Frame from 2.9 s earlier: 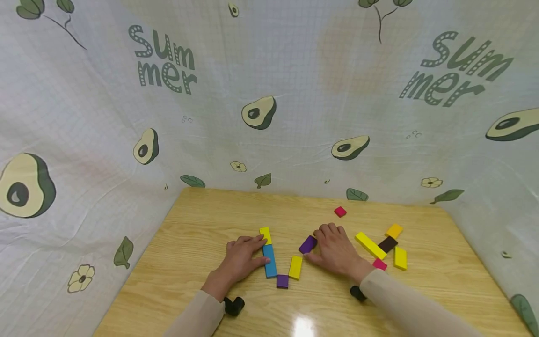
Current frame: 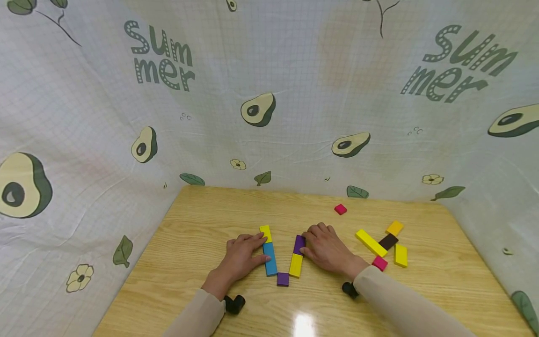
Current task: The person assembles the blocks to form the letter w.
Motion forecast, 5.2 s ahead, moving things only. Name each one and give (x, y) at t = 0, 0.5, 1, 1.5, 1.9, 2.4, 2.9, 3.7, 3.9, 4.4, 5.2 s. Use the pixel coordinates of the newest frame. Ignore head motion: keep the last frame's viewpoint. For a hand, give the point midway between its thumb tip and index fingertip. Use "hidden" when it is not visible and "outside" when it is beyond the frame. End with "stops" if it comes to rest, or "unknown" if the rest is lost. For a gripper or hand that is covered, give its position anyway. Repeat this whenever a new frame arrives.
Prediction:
right hand: (304, 246) (304, 246) (304, 246) (304, 247) (304, 246) (309, 238) (322, 231) (334, 222) (340, 218) (345, 210) (344, 210)

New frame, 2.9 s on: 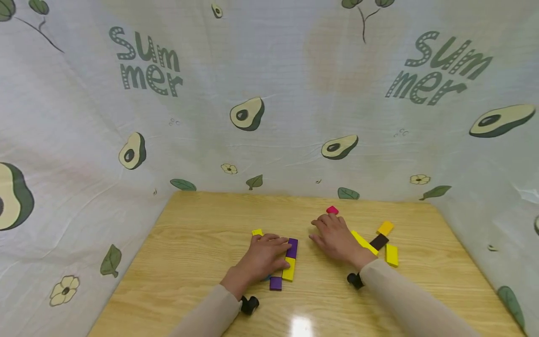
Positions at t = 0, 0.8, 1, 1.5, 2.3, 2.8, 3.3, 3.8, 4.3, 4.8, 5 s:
small red square block: (332, 211) (332, 211) (332, 211) (332, 211) (331, 211) (333, 213) (334, 215) (328, 214) (317, 222) (311, 230) (310, 232)
right hand: (314, 233) (325, 223) (331, 219) (336, 212) (336, 212) (338, 214) (340, 218) (334, 218) (322, 227) (316, 235) (315, 238)

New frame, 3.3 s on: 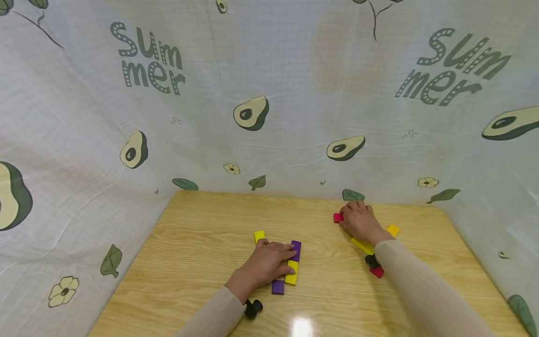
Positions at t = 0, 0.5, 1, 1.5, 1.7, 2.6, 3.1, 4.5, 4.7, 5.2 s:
small red square block: (339, 217) (332, 217) (321, 225) (315, 233) (314, 235) (310, 240) stops
right hand: (345, 220) (338, 221) (326, 230) (320, 238) (319, 241) (314, 245) (313, 243) (311, 242) (311, 242) (315, 239)

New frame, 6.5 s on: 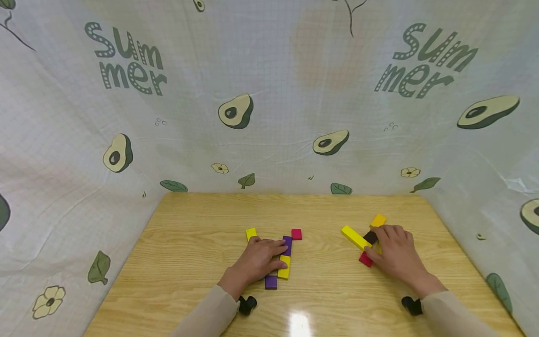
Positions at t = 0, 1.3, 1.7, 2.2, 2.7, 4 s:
yellow rectangular block: hidden (384, 247) (387, 245) (361, 238) (327, 246) (311, 246)
right hand: (374, 243) (391, 252) (393, 248) (367, 243) (330, 249) (313, 251)

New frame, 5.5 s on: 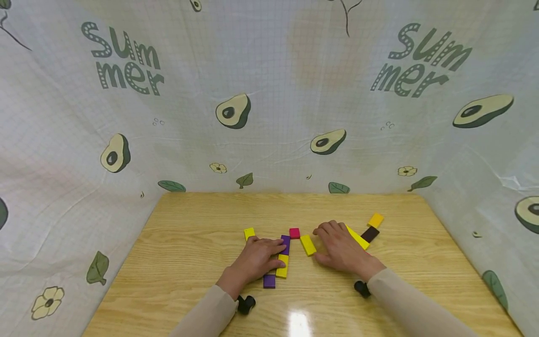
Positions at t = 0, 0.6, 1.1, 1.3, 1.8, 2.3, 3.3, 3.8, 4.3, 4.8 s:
right hand: (317, 246) (339, 238) (362, 235) (368, 237) (384, 231) (383, 232) (379, 235) (381, 234) stops

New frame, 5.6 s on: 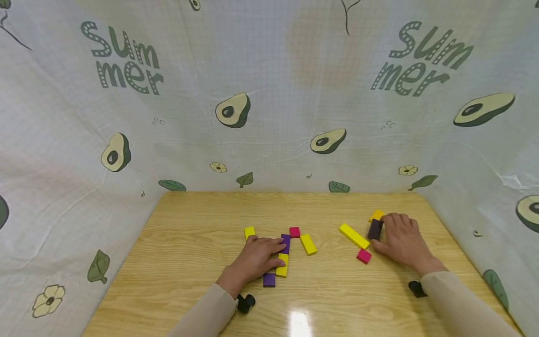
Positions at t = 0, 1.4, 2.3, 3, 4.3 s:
dark brown rectangular block: (375, 229) (332, 255) (322, 268) (319, 266) (319, 265)
right hand: (385, 235) (336, 258) (326, 270) (323, 271) (322, 269)

